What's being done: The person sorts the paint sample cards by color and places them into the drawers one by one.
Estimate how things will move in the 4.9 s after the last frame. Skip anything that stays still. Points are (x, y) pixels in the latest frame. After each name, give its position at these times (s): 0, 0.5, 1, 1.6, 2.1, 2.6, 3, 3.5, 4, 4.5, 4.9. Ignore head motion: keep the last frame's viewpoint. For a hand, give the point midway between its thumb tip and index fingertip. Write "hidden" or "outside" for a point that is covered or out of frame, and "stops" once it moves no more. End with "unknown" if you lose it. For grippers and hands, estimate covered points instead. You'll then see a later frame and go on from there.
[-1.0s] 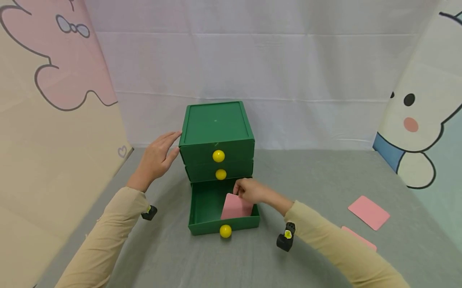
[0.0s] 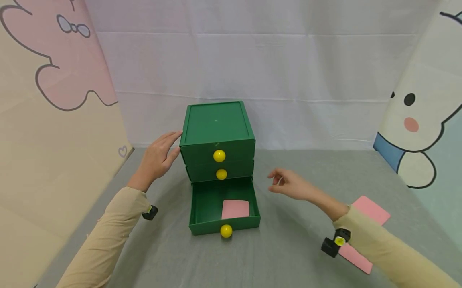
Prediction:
pink paint sample card: (356, 255) (356, 255) (352, 244) (348, 242) (309, 209) (257, 193) (234, 199) (225, 202) (221, 208) stops
right hand: (269, 185) (339, 217) (356, 252) (351, 250) (311, 214) (258, 196) (235, 200) (225, 204) (222, 204) (234, 196) (286, 182)

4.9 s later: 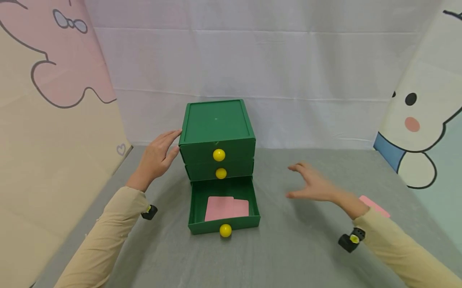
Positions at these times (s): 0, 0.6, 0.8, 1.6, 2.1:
pink paint sample card: (375, 206) (375, 206) (367, 211) (338, 193) hidden
right hand: (286, 182) (366, 205) (373, 214) (340, 198) unknown

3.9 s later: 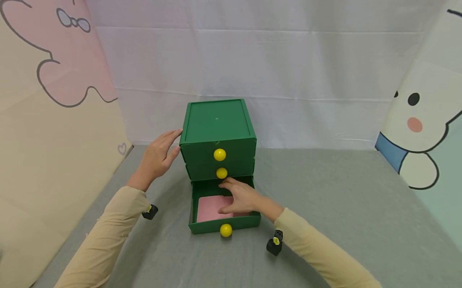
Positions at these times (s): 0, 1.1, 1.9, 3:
right hand: (217, 199) (232, 241) (226, 230) unknown

